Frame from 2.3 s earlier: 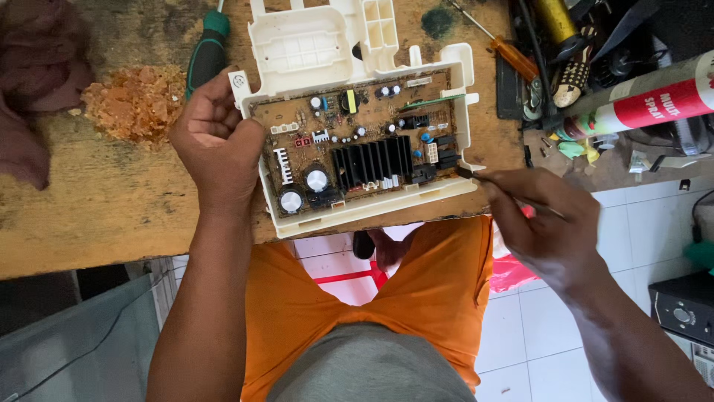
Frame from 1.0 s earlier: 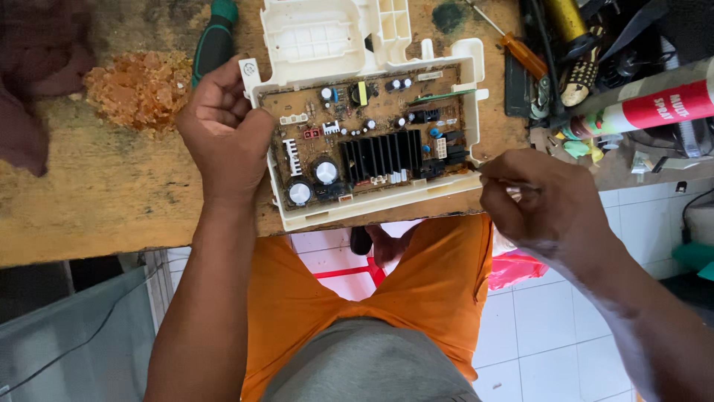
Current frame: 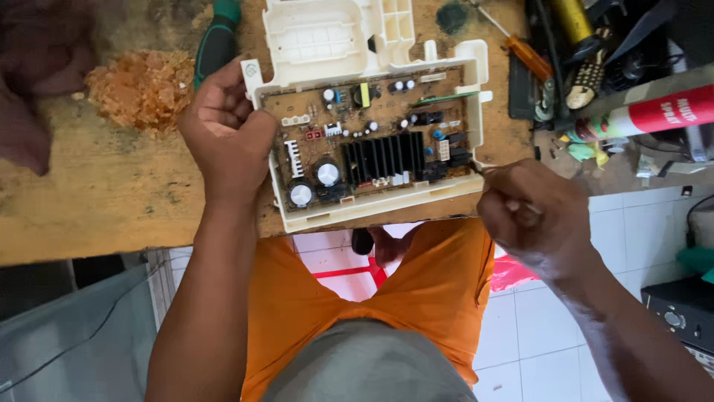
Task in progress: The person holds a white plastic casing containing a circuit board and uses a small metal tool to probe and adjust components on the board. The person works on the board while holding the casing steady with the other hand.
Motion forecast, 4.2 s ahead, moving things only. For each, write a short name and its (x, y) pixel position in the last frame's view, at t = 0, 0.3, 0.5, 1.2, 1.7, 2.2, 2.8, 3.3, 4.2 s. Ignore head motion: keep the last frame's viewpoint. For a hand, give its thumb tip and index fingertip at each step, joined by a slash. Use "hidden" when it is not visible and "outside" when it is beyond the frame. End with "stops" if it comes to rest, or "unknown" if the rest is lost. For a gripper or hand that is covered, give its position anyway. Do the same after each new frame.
thin metal tool: (508, 190) (535, 168) (539, 163) (534, 191) (520, 210) (543, 170) (526, 181) (536, 165) (531, 144)
right hand: (503, 190)/(492, 198) (513, 168)/(508, 174) (516, 166)/(517, 168) (513, 184)/(504, 184) (497, 191)/(494, 199) (517, 163)/(518, 168) (506, 178)/(491, 186) (513, 167)/(504, 169) (515, 151)/(500, 159)

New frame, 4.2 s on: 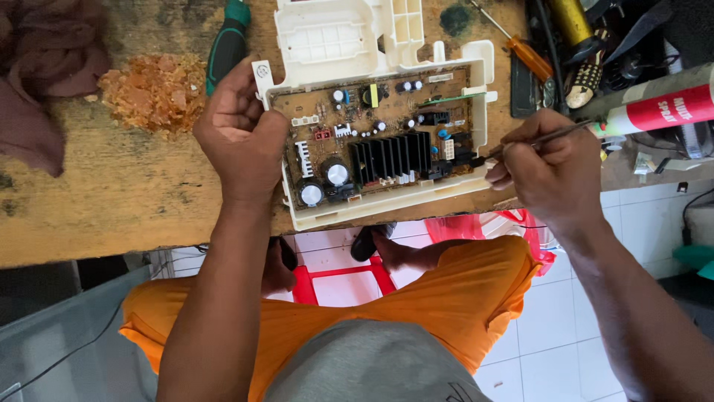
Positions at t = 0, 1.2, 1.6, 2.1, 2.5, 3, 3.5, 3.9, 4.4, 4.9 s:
thin metal tool: (533, 142) (543, 172) (545, 156) (546, 167) (537, 168) (535, 167) (547, 194) (526, 208) (521, 205) (504, 203)
left hand: (277, 106)/(255, 59) (278, 104)/(257, 56) (272, 107)/(256, 57) (272, 105)/(252, 60) (269, 106)/(252, 57) (270, 101)/(252, 54) (269, 107)/(261, 57) (307, 73)/(272, 52) stops
right hand: (518, 148)/(504, 156) (520, 169)/(515, 167) (512, 160)/(514, 155) (509, 170)/(513, 161) (505, 170)/(509, 161) (507, 167)/(506, 158) (517, 190)/(516, 189) (509, 202)/(500, 198) (513, 199)/(500, 192) (499, 204)/(487, 195)

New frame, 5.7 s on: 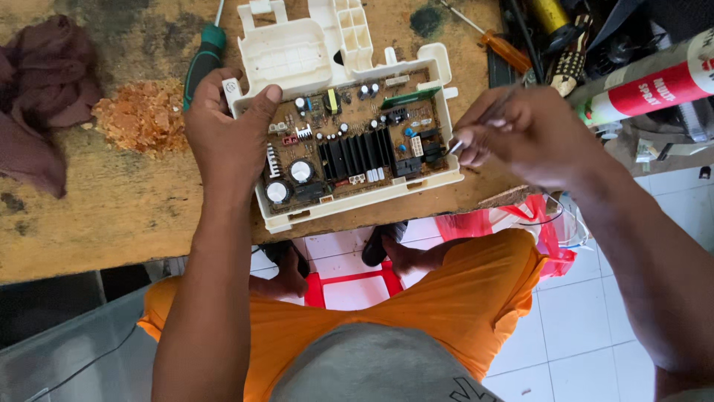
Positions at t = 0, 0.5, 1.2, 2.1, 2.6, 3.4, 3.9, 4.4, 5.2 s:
thin metal tool: (483, 119) (488, 157) (505, 138) (489, 199) (489, 190) (507, 176) (479, 173) (440, 123) (475, 86)
left hand: (276, 88)/(243, 74) (276, 86)/(246, 73) (275, 87)/(245, 75) (248, 118)/(224, 57) (237, 121)/(199, 55) (241, 117)/(201, 53) (244, 114)/(205, 52) (247, 113)/(204, 52) (245, 108)/(205, 53)
right hand: (459, 134)/(459, 151) (465, 154)/(459, 163) (482, 140)/(479, 141) (484, 200)/(469, 196) (471, 190)/(465, 187) (482, 177)/(472, 173) (448, 166)/(447, 161) (423, 127)/(427, 126) (446, 92)/(445, 101)

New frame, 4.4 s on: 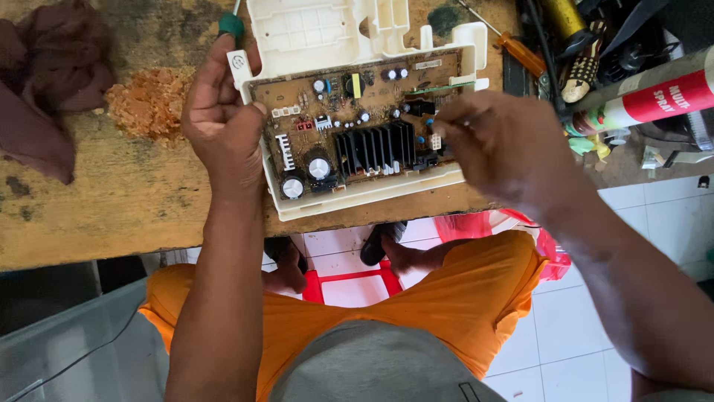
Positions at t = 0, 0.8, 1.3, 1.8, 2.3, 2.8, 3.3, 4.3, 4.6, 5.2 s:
thin metal tool: (457, 123) (495, 88) (470, 105) (479, 70) (472, 81) (453, 87) (450, 82) (481, 106) (454, 85) (428, 88)
right hand: (441, 127)/(443, 126) (465, 93)/(464, 101) (442, 116)/(473, 155) (449, 87)/(458, 93) (440, 103)/(461, 121) (432, 107)/(451, 122) (430, 104)/(475, 125) (451, 120)/(450, 131) (448, 101)/(439, 115) (419, 114)/(430, 135)

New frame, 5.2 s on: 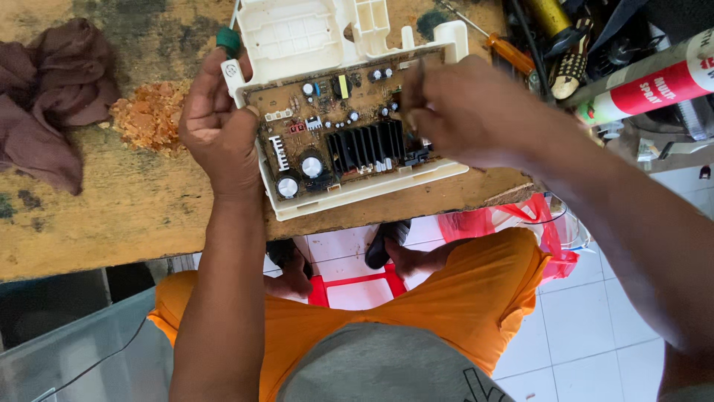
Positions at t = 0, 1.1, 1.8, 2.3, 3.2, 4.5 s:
thin metal tool: (417, 89) (467, 122) (433, 155) (482, 112) (456, 134) (493, 115)
right hand: (410, 114)/(422, 134) (432, 129)/(432, 138) (422, 144)/(416, 148) (441, 122)/(438, 119) (436, 132)/(429, 113) (481, 103)/(476, 101)

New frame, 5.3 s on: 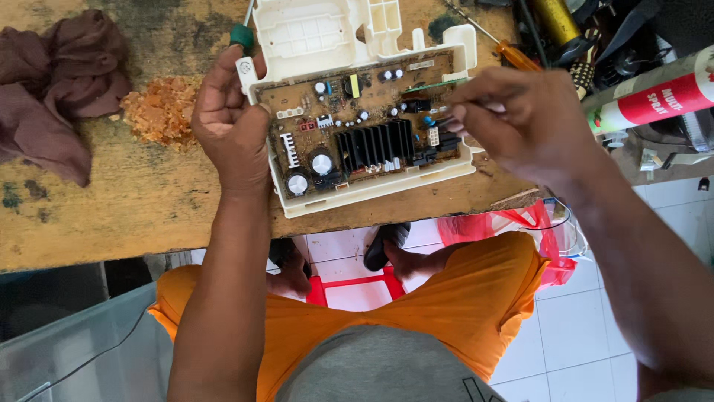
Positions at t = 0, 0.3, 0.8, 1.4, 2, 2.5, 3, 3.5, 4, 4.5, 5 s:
thin metal tool: (469, 112) (473, 79) (475, 79) (443, 71) (469, 83) (491, 114) (493, 135) (493, 137) (496, 147) (503, 144) (494, 113)
right hand: (454, 105)/(449, 113) (446, 86)/(446, 100) (458, 71)/(460, 76) (434, 87)/(437, 117) (447, 84)/(442, 89) (474, 103)/(473, 105) (486, 126)/(484, 121) (486, 129)/(484, 126) (485, 147)/(480, 138) (494, 144)/(484, 132) (471, 110)/(461, 118)

